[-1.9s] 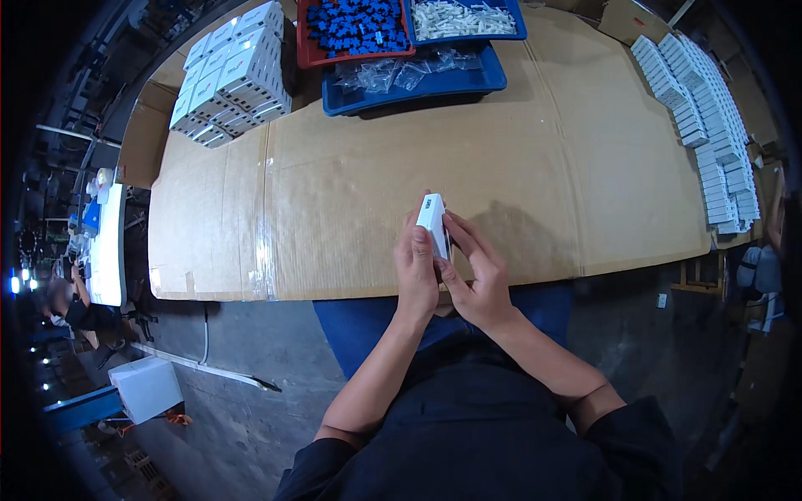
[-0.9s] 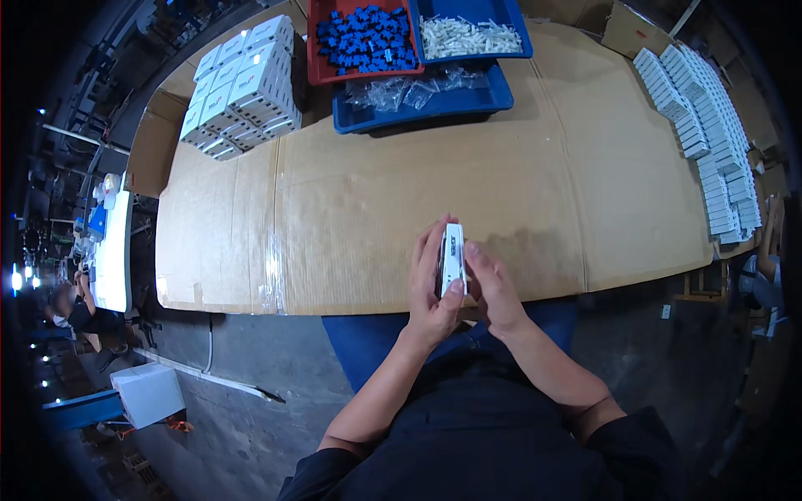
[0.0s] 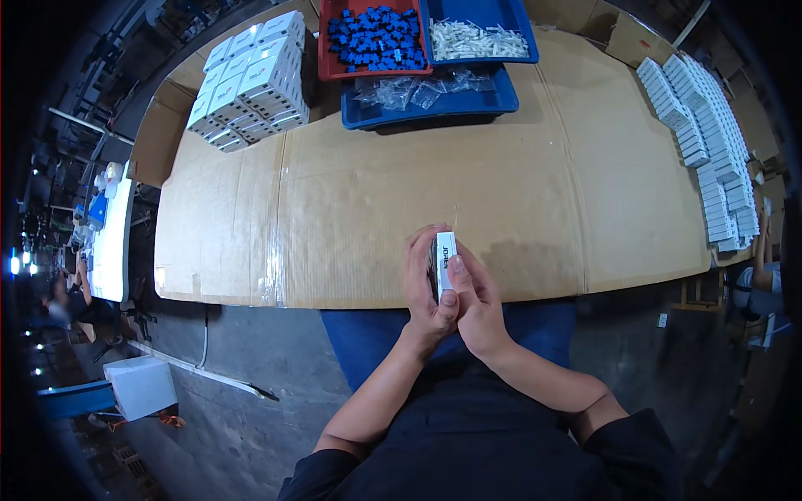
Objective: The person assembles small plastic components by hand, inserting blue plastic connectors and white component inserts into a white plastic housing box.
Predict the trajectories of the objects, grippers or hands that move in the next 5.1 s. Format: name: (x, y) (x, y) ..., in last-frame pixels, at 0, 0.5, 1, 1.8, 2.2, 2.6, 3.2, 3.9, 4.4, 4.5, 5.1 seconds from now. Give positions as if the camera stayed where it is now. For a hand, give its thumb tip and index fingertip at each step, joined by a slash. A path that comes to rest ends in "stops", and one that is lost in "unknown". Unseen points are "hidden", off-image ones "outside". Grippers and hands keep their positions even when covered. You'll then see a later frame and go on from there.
white plastic housing box: (445, 261) (445, 267) (422, 238) (452, 253) (449, 248) (428, 228) (431, 221) (415, 234) (412, 233) (410, 226) (445, 249)
white square cover plate: (455, 257) (456, 263) (434, 238) (463, 253) (461, 244) (440, 227) (438, 216) (419, 227) (419, 220) (414, 213) (455, 245)
left hand: (456, 290)/(437, 228) (442, 288)/(440, 235) (418, 260)/(410, 201) (426, 230)/(476, 235) (426, 224)/(470, 231) (407, 223)/(427, 199) (441, 248)/(418, 193) (415, 259)/(407, 203) (396, 248)/(410, 201) (410, 247)/(403, 192) (423, 229)/(458, 229)
right hand: (454, 261)/(440, 238) (461, 263)/(443, 244) (454, 257)/(451, 220) (447, 304)/(460, 221) (459, 289)/(459, 217) (457, 247)/(459, 208) (437, 228)/(431, 208) (420, 245)/(422, 216) (429, 233)/(421, 219) (423, 228)/(419, 208) (444, 281)/(427, 218)

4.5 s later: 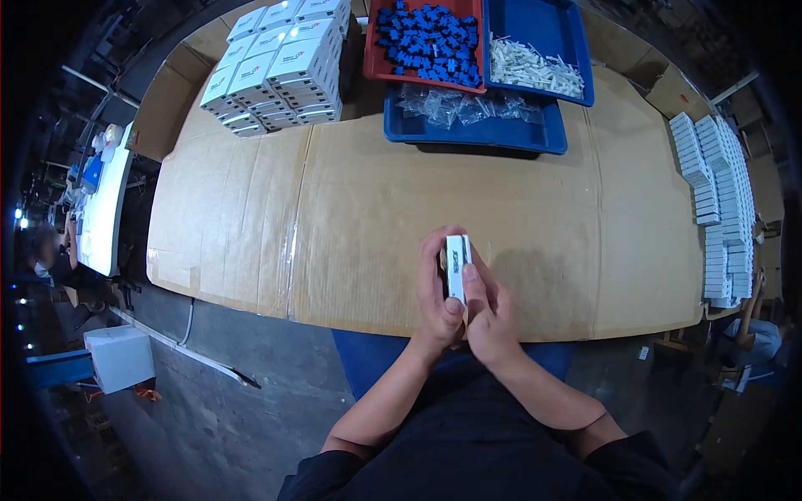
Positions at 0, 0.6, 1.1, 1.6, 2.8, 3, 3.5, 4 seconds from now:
white plastic housing box: (455, 267) (480, 289) (460, 261) (447, 250) (457, 244) (456, 245) (460, 240) (458, 247)
white square cover plate: (466, 259) (495, 290) (546, 242) (518, 269) (513, 249) stops
small clear plastic bag: hidden hidden hidden hidden (492, 113) (492, 113) (495, 112) (511, 170)
left hand: (463, 300)/(451, 228) (459, 263)/(489, 264) (430, 249)/(458, 231) (432, 286)/(430, 270) (446, 276)/(438, 262) (444, 275)/(437, 261) (450, 272)/(434, 248) (448, 270)/(426, 237)
right hand: (468, 272)/(461, 243) (476, 322)/(475, 263) (517, 256)/(548, 219) (495, 304)/(507, 279) (467, 129)/(484, 128) (461, 135)/(480, 134) (461, 123)/(480, 127) (533, 161)/(529, 147)

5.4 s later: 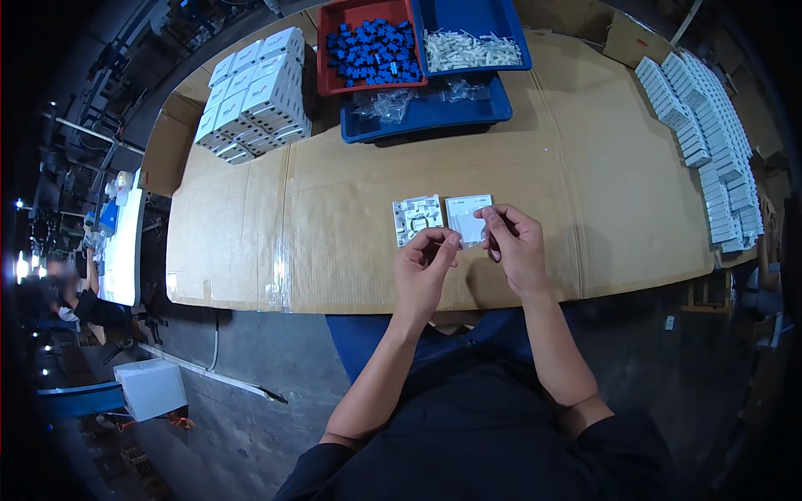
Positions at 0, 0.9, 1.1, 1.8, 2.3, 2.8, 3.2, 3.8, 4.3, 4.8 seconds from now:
small clear plastic bag: (471, 240) (440, 239) (443, 243) (447, 237) (452, 239) (450, 255) (446, 255) (455, 257) (448, 268) (449, 242)
left hand: (453, 238)/(458, 238) (439, 242)/(437, 234) (438, 244)/(437, 236) (426, 225)/(439, 226) (437, 245)/(416, 213) (452, 275)/(447, 242) (455, 266)/(448, 243) (448, 257)/(464, 260) (436, 245)/(468, 273) (435, 225)/(468, 248)
right hand: (489, 209)/(475, 214) (452, 237)/(445, 233) (452, 234)/(448, 231) (463, 240)/(462, 226) (465, 239)/(456, 234) (453, 253)/(446, 252) (462, 248)/(461, 241) (464, 248)/(450, 249) (485, 46)/(480, 43) (477, 46)/(476, 43)

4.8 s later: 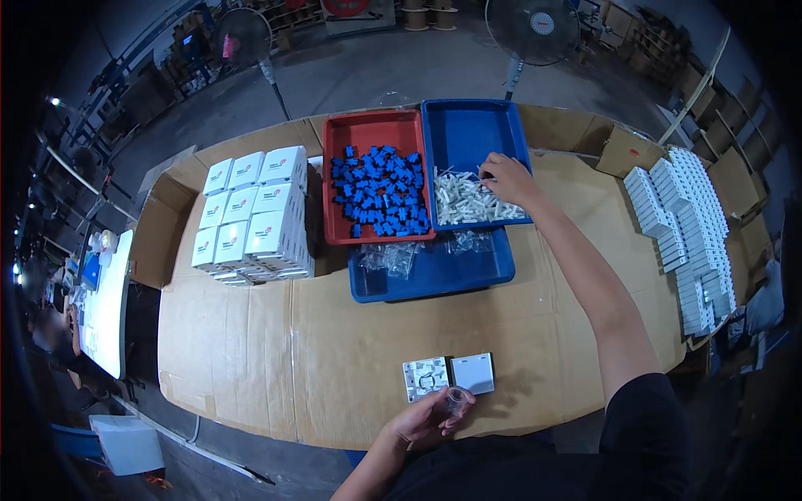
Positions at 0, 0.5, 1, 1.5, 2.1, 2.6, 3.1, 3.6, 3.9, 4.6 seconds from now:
small clear plastic bag: (455, 401) (432, 355) (436, 355) (436, 360) (460, 374) (492, 401) (460, 396) (449, 390) (436, 324) (452, 357)
small white insert: (484, 178) (472, 225) (472, 334) (432, 349) hidden hidden hidden hidden hidden hidden
small white insert: hidden hidden hidden hidden hidden hidden (476, 188) (497, 180) (514, 284) (453, 348)
left hand: (442, 385)/(471, 402) (415, 333)/(447, 338) (416, 336)/(450, 339) (425, 345)/(451, 344) (451, 366)/(473, 361) (494, 400)/(502, 395) (452, 387)/(469, 382) (434, 387)/(460, 371) (406, 312)/(447, 300) (431, 340)/(467, 335)
right hand: (484, 182)/(482, 177) (476, 227)/(476, 221) (480, 333)/(481, 324) (452, 353)/(438, 343) (462, 382)/(453, 378) (474, 249)/(468, 249) (479, 193)/(475, 186) (509, 179)/(504, 176) (524, 277)/(517, 270) (462, 338)/(457, 330)

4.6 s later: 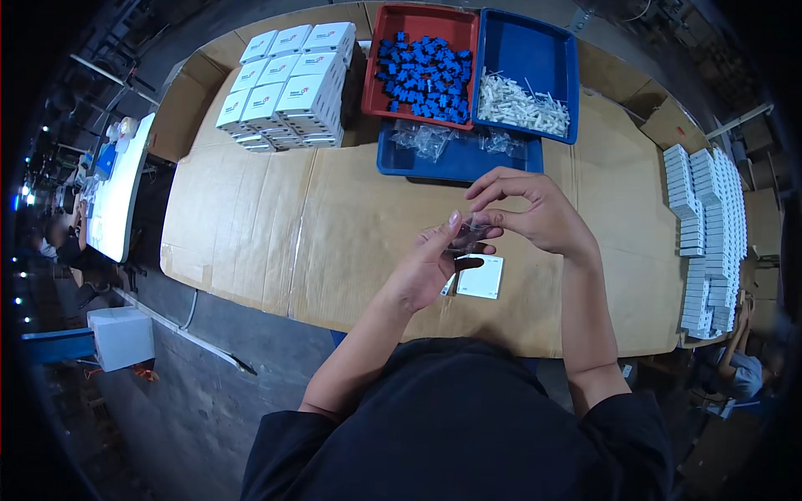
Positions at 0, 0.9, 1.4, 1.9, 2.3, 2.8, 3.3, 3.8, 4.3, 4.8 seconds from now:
small clear plastic bag: (467, 234) (471, 248) (479, 253) (455, 276) (461, 270) (458, 259) (444, 218) (442, 235) (437, 230) (432, 237)
small white insert: hidden hidden hidden hidden hidden (559, 84) (487, 179) (442, 222) hidden hidden
left hand: (450, 211)/(486, 219) (458, 231)/(480, 240) (464, 237)/(489, 247) (463, 270)/(477, 271) (457, 249)/(476, 262) (447, 246)/(468, 250) (423, 197)/(460, 198) (423, 215)/(456, 215) (419, 215)/(448, 213) (416, 223)/(443, 222)
right hand: (483, 214)/(479, 205) (481, 241)/(470, 240) (481, 256)/(469, 250) (534, 107)/(530, 105) (525, 95)/(524, 96) (567, 92)/(560, 89) (501, 176)/(502, 167) (450, 219)/(445, 212) (432, 217)/(427, 228) (425, 225)/(425, 232)

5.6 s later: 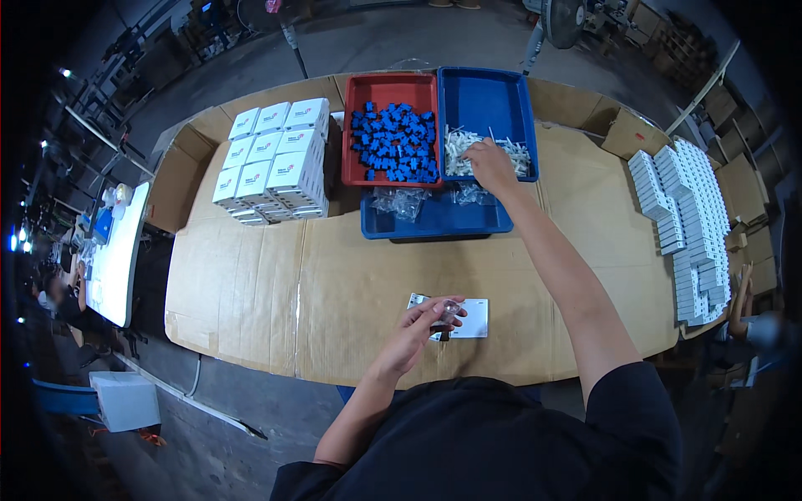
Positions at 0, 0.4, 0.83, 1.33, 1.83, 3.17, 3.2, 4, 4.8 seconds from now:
small clear plastic bag: (446, 314) (437, 312) (448, 325) (448, 282) (454, 295) (439, 306) (438, 305) (425, 303) (443, 293)
small white insert: hidden hidden (522, 152) (496, 256) (458, 285) hidden hidden hidden hidden
small white insert: hidden hidden hidden hidden hidden hidden hidden (492, 154) (506, 188)
left hand: (439, 305)/(460, 301) (427, 305)/(446, 300) (437, 315)/(465, 309) (427, 269)/(458, 263) (439, 279)/(465, 282) (424, 289)/(451, 288) (423, 289)/(450, 288) (408, 289)/(434, 286) (423, 277)/(450, 275)
right hand: (474, 159)/(465, 157) (470, 157)/(469, 156) (523, 157)/(517, 152) (503, 252)/(504, 245) (464, 282)/(459, 275) (498, 176)/(495, 170) (498, 174)/(494, 169) (490, 159)/(493, 157) (528, 184)/(525, 177)

